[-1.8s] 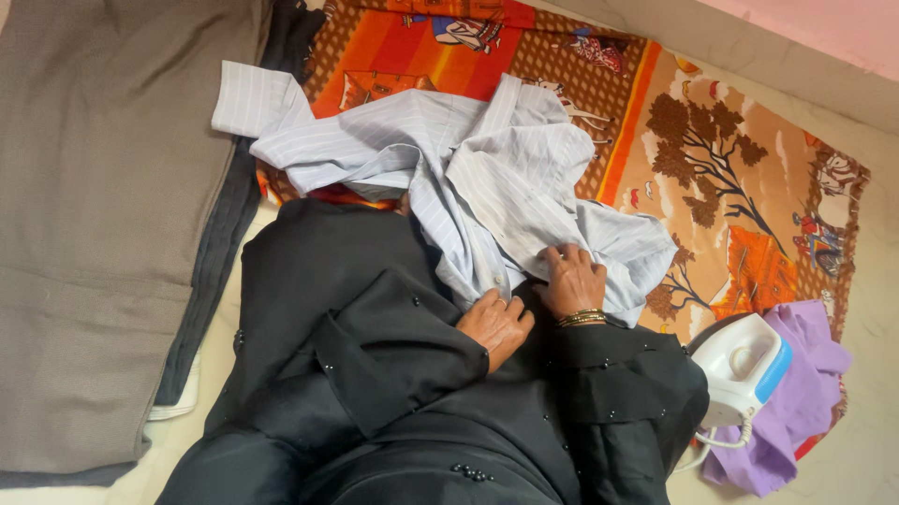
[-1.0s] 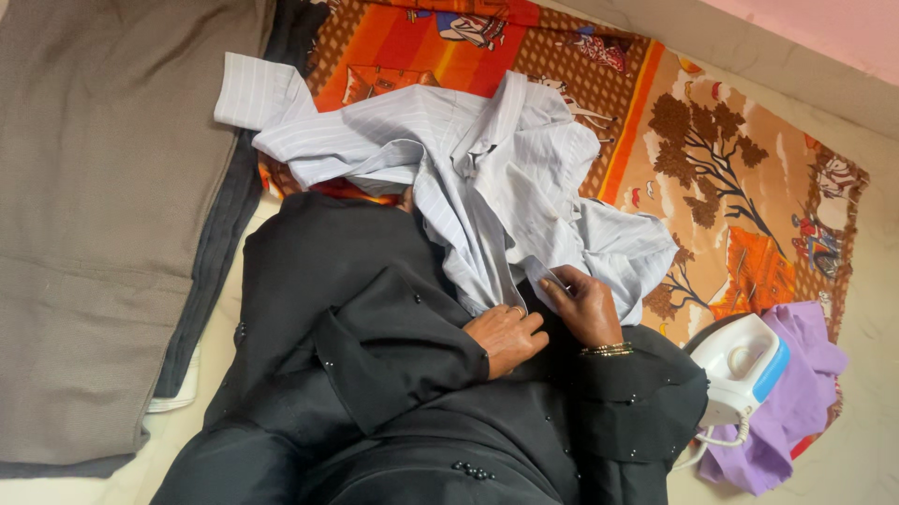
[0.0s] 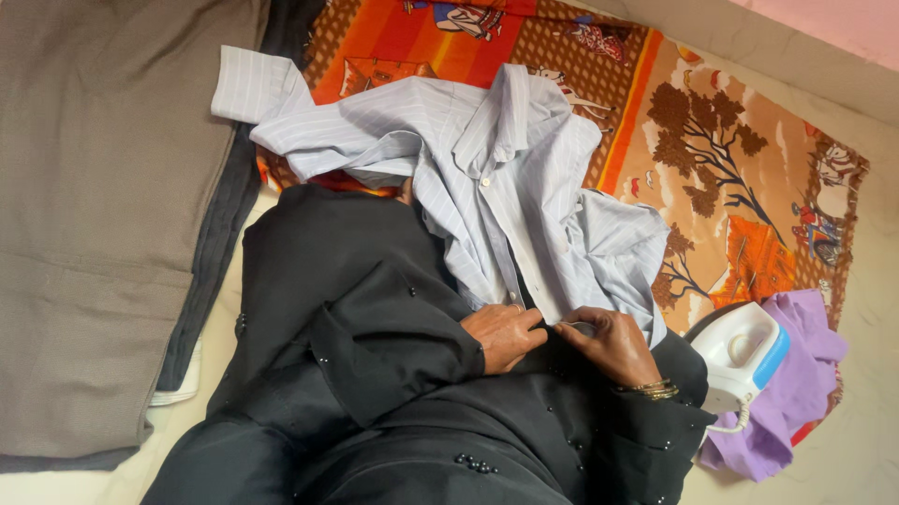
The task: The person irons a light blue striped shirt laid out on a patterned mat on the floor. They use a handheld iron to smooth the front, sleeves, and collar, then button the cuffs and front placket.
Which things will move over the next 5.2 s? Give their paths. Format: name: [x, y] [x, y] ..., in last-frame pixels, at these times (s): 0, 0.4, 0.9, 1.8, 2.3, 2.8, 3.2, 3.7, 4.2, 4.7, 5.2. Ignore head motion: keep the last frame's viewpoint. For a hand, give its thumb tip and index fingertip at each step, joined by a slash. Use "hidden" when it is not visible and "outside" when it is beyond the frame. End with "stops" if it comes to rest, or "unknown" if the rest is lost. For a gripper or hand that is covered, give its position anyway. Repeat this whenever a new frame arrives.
left hand: [526, 348]/[531, 340] [523, 335]/[536, 315] [511, 298]/[511, 285] [525, 293]/[517, 289] [527, 294]/[526, 287] [527, 293]/[526, 284] [527, 286]/[526, 284] [529, 282]/[527, 274] stops
right hand: [559, 329]/[564, 325] [564, 310]/[557, 288] [519, 303]/[529, 291] [538, 290]/[538, 287] [531, 291]/[534, 292] [534, 288]/[538, 285] stops

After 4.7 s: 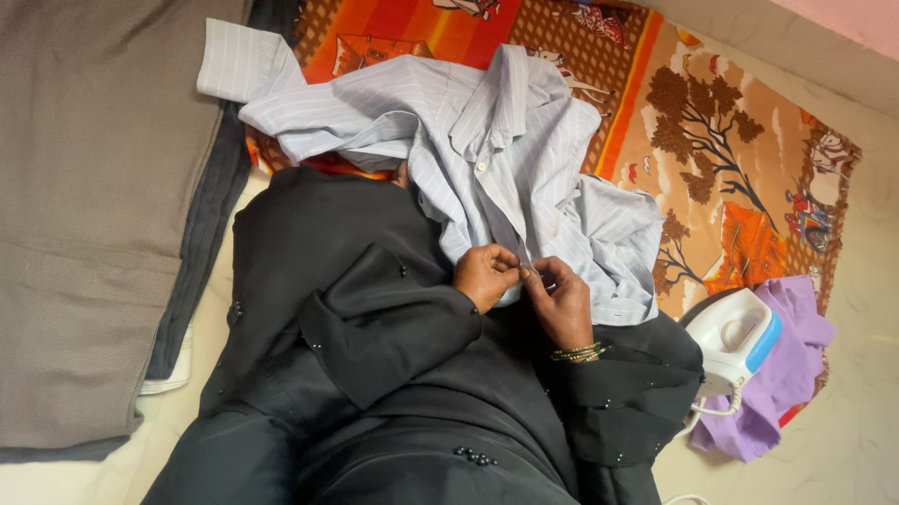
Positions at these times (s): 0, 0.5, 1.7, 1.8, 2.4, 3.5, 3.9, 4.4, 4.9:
left hand: [520, 271]/[517, 265] [516, 267]/[516, 263] [518, 265]/[518, 262] [518, 267]/[519, 264] [517, 260]/[511, 261] [497, 201]/[490, 177] [519, 243]/[505, 245] [509, 258]/[527, 243] [523, 269]/[537, 255]
right hand: [527, 272]/[531, 270] [527, 275]/[534, 269] [541, 264]/[531, 267] [534, 268]/[531, 269] [522, 272]/[529, 270] [564, 264]/[569, 259] [566, 261]/[569, 254] [536, 272]/[543, 268] [539, 270]/[543, 264]

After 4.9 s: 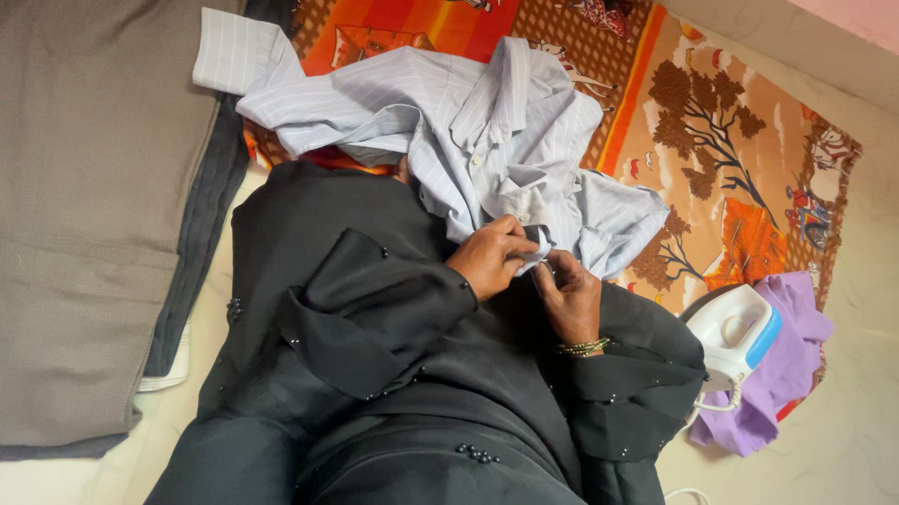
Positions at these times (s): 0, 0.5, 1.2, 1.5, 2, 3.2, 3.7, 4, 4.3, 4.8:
left hand: [523, 263]/[537, 249] [526, 238]/[525, 247] [540, 271]/[541, 258] [532, 256]/[523, 251] [543, 277]/[552, 265] [533, 264]/[539, 256] stops
right hand: [539, 264]/[543, 258] [548, 264]/[545, 261] [546, 266]/[545, 257] [553, 264]/[552, 260] [557, 269]/[554, 263] [544, 269]/[547, 264] stops

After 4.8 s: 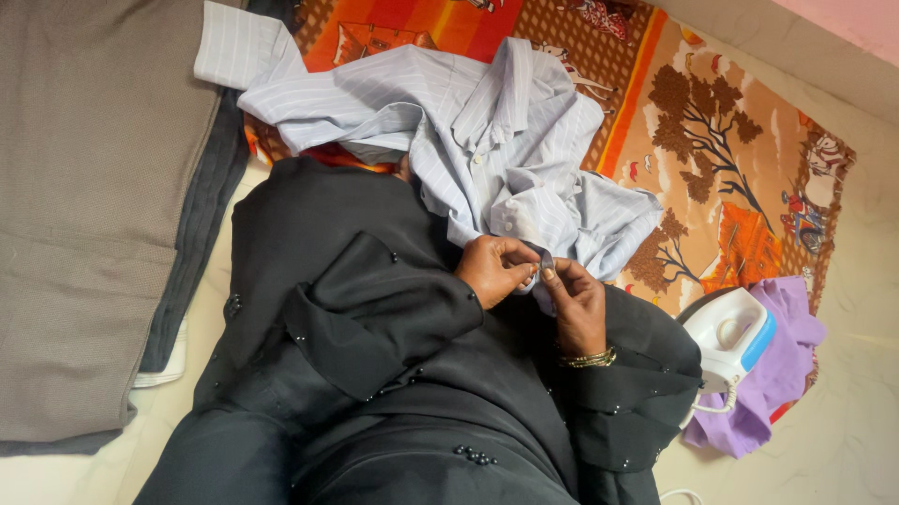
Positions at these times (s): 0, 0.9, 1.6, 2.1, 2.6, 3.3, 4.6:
light blue striped shirt: [480, 150] [481, 149] [482, 151] [482, 151] [481, 147] [493, 128] [486, 169]
left hand: [534, 268]/[537, 261] [533, 268]/[528, 272] [528, 264]/[523, 261] [536, 259]/[529, 250] [511, 200]/[499, 160] [567, 212]/[488, 116] [549, 275]/[538, 261]
right hand: [545, 271]/[542, 265] [537, 271]/[543, 267] [540, 270]/[541, 266] [553, 261]/[543, 260] [596, 264]/[599, 258] [559, 225]/[572, 203] [621, 286]/[620, 271]

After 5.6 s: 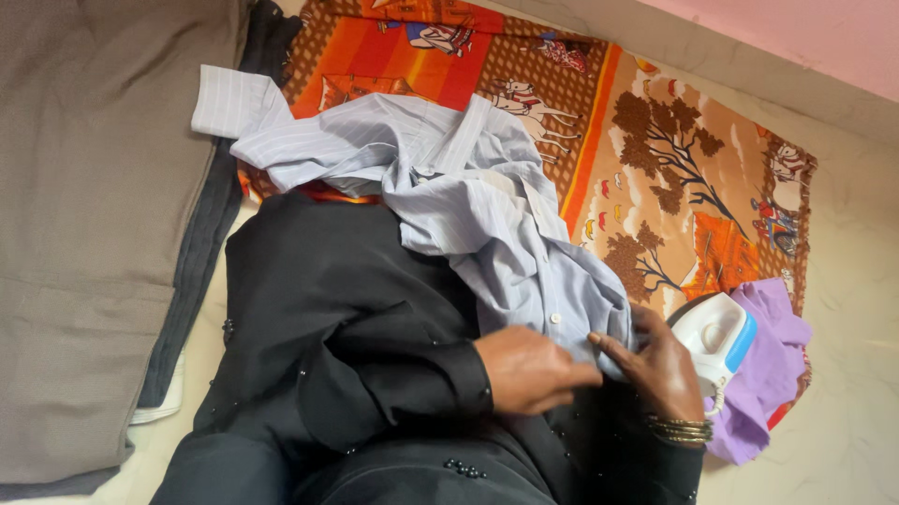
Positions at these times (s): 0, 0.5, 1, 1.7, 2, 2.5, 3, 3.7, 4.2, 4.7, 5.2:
left hand: [563, 400]/[588, 381] [544, 269]/[545, 260] [523, 280]/[515, 275] [515, 280]/[509, 272] [514, 285]/[509, 276] [524, 269]/[519, 267] [537, 263]/[537, 261] [543, 262]/[542, 258] [540, 264]/[539, 260] [539, 258]/[533, 259] [542, 265]/[537, 257]
right hand: [596, 332]/[627, 310] [584, 248]/[580, 239] [563, 258]/[565, 248] [551, 264]/[555, 268] [552, 256]/[562, 259] [540, 271]/[548, 266] [535, 262]/[543, 259] [551, 260]/[551, 259] [563, 259]/[552, 263] [541, 266]/[546, 267] [552, 266]/[552, 263]

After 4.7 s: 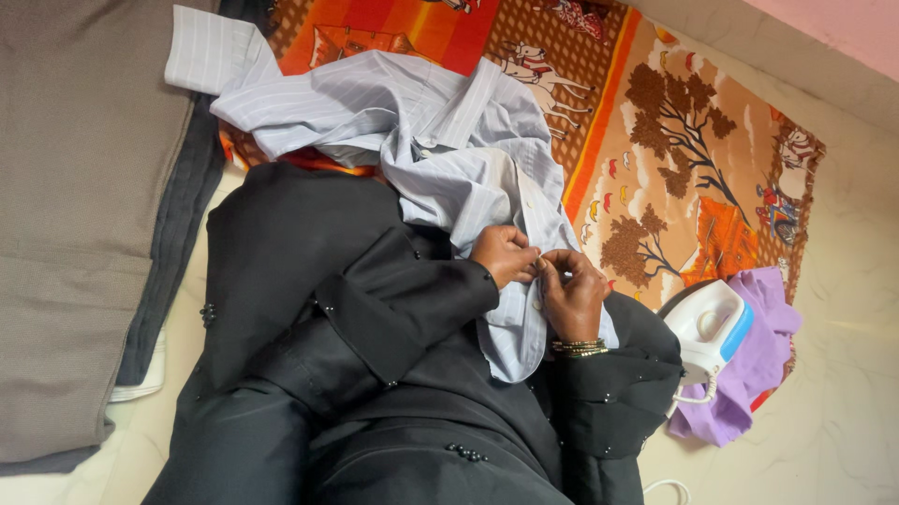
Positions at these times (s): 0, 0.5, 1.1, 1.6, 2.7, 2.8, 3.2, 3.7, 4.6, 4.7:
left hand: [537, 250]/[531, 250] [540, 257]/[536, 248] [537, 242]/[531, 219] [526, 229]/[523, 204] [550, 306]/[540, 298] [552, 305]/[540, 301] [551, 299]/[543, 302] [549, 291]/[550, 287] stops
right hand: [543, 259]/[548, 261] [552, 259]/[552, 256] [571, 254]/[561, 258] [609, 292]/[618, 271] [564, 301]/[572, 273] [562, 303]/[567, 283] [569, 294]/[578, 289] [558, 299]/[567, 297] [556, 297]/[561, 299] [554, 297]/[558, 300]

